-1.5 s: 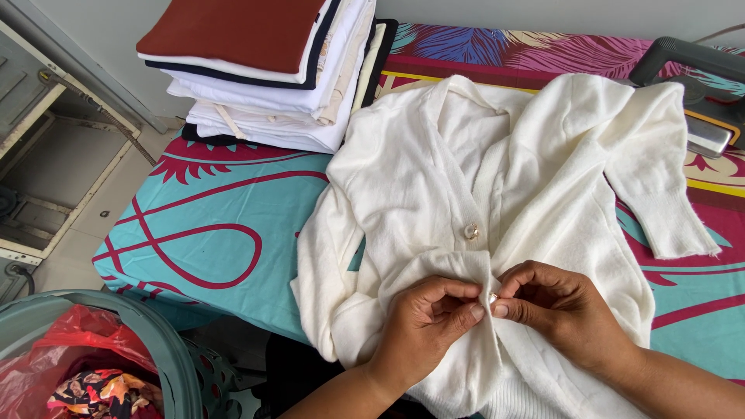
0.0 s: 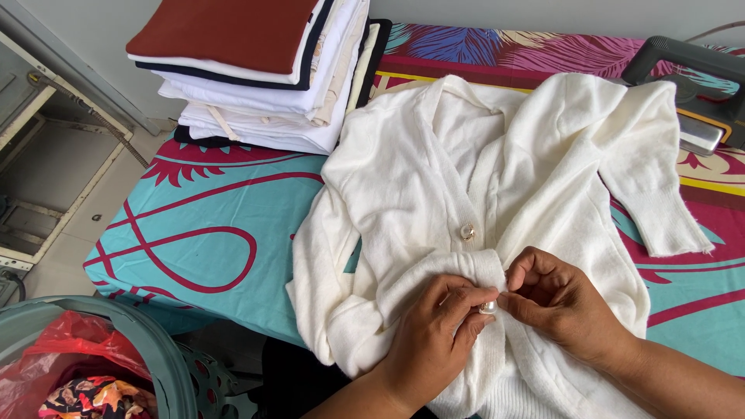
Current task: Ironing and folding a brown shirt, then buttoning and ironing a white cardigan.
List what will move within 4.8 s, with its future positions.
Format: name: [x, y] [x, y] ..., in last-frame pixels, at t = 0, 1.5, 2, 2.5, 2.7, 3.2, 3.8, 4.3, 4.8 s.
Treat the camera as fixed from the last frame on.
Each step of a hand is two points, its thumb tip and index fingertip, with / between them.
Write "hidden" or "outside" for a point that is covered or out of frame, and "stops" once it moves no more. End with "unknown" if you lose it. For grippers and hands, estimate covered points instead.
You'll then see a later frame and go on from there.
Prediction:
white cardigan: [483, 242] [486, 245] [486, 250] [479, 257] [480, 255] [476, 245] stops
left hand: [486, 313]/[494, 292] [482, 303]/[478, 291] [373, 283]/[350, 236] [311, 225]/[312, 216] [359, 179]/[347, 161] [368, 133]/[361, 127] [374, 126]/[365, 125] [370, 122]/[366, 123] [374, 129]/[371, 129]
right hand: [499, 299]/[513, 291] [499, 313]/[488, 276] [569, 212]/[568, 174] [683, 153]/[670, 175] [489, 180]/[483, 171] [425, 117]/[430, 114] [454, 92]/[457, 71] [516, 107]/[522, 103] [524, 119]/[527, 109]

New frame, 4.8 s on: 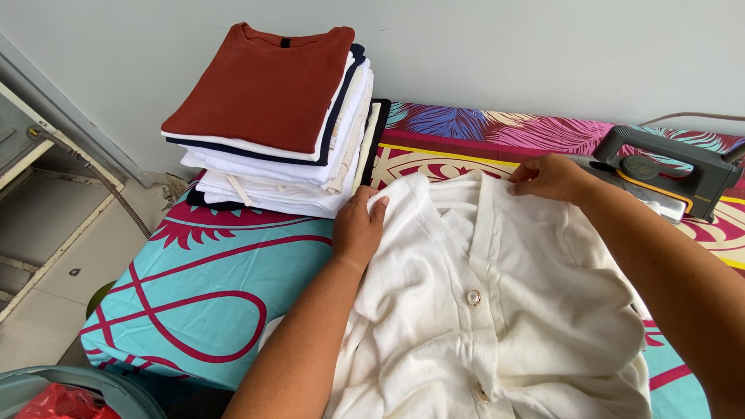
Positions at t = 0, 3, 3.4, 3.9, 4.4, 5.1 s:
white cardigan: [477, 308] [705, 271] [614, 270] [518, 297] [542, 292] [529, 293]
left hand: [382, 196]/[377, 196] [669, 378]/[616, 356] [356, 333]/[349, 339] [367, 289]/[371, 265] [390, 250]/[390, 227] [485, 249]/[470, 238]
right hand: [513, 188]/[515, 179] outside [420, 124]/[416, 120] [412, 182]/[405, 176] [574, 208]/[563, 202] [711, 260]/[717, 264]

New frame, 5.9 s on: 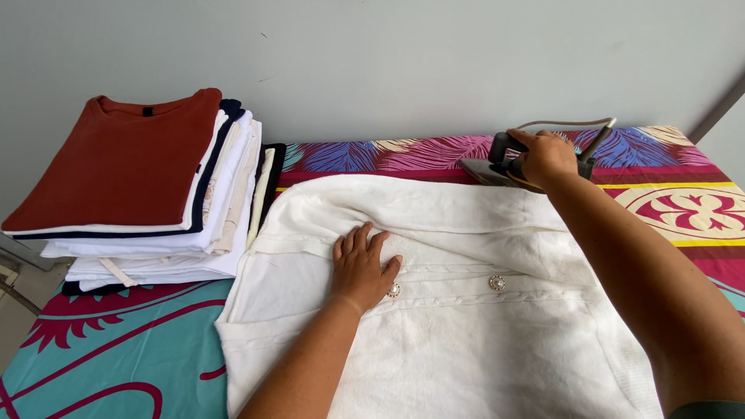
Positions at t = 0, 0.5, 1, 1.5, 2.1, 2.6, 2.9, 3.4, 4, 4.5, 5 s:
white cardigan: [431, 303] [431, 303] [434, 298] [432, 296] [428, 297] [427, 293] [420, 291] [418, 283] [418, 288] [421, 291] [419, 308]
dark gray clothes iron: [530, 165] [607, 177] stops
left hand: [397, 259]/[386, 236] [397, 258]/[387, 234] [397, 259]/[386, 235] [398, 259]/[386, 235] [397, 260]/[385, 235] [393, 236]/[378, 223] [363, 185]/[355, 167] [316, 144]/[312, 148] [339, 261]/[339, 248] [340, 276]/[351, 264] [370, 286]/[370, 281]
right hand: [524, 152]/[513, 130] [612, 156]/[594, 131] [516, 204]/[517, 190] [522, 190]/[521, 181] [536, 189]/[535, 184] [528, 178]/[525, 164] [520, 181]/[515, 172] [533, 177]/[526, 163] [526, 181]/[516, 170] [519, 181]/[517, 171] [416, 273]/[408, 272]

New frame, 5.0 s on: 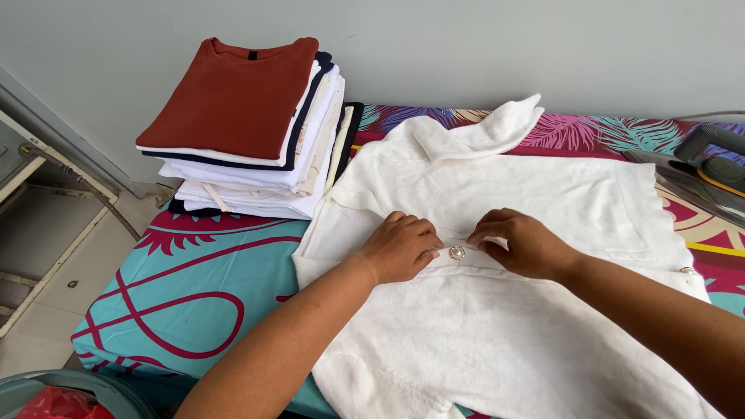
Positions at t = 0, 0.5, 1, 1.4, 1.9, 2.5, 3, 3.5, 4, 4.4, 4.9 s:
left hand: [434, 250]/[433, 246] [462, 252]/[462, 246] [462, 248]/[455, 245] [515, 247]/[521, 248] [685, 266]/[680, 266] [679, 266]/[682, 269] [682, 278]/[686, 269] [670, 269]/[686, 262] [667, 269]/[687, 262] [665, 267]/[685, 264] [686, 277]/[684, 271]
right hand: [483, 244]/[474, 243] [517, 240]/[505, 238] [645, 273]/[640, 262] [687, 295]/[681, 267] [691, 290]/[685, 283] [692, 289]/[688, 278] [701, 281]/[687, 269] [697, 284]/[684, 272] stops

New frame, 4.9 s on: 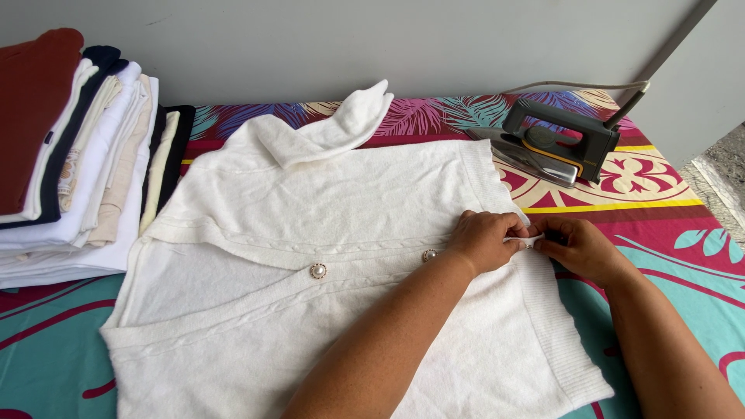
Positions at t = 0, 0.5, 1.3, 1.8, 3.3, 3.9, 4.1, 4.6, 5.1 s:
left hand: [524, 244]/[523, 238] [521, 240]/[520, 239] [512, 237]/[516, 238] [510, 239]/[516, 239] [513, 236]/[516, 235] [516, 232]/[516, 230] [509, 235]/[516, 231] [527, 243]/[520, 230] [523, 237]/[520, 236]

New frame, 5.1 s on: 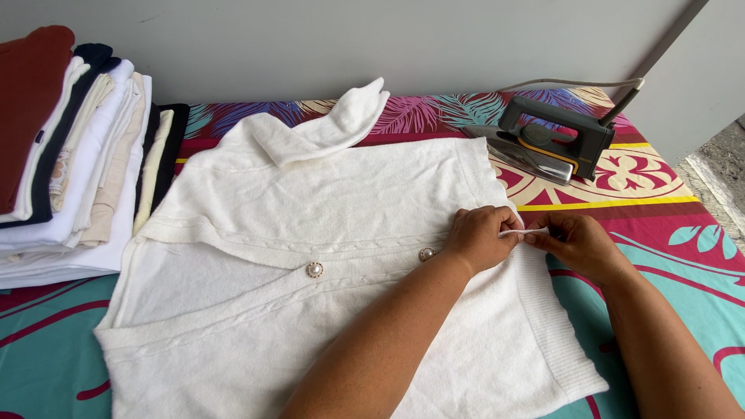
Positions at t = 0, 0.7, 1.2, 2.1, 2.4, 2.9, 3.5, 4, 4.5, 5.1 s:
left hand: [520, 234]/[517, 233] [514, 231]/[511, 231] [515, 229]/[512, 231] [516, 228]/[513, 228] [517, 230]/[515, 230] [503, 231]/[515, 234] [502, 228]/[509, 229] [503, 231]/[510, 234] [506, 234]/[513, 233] [485, 220]/[476, 199]
right hand: [529, 238]/[525, 234] [527, 231]/[529, 232] [528, 229]/[522, 222] [532, 229]/[522, 221] [532, 231]/[523, 222] [531, 231]/[521, 223] [531, 236]/[518, 229] [528, 237]/[518, 230] [526, 235]/[519, 226] [525, 221]/[530, 213]

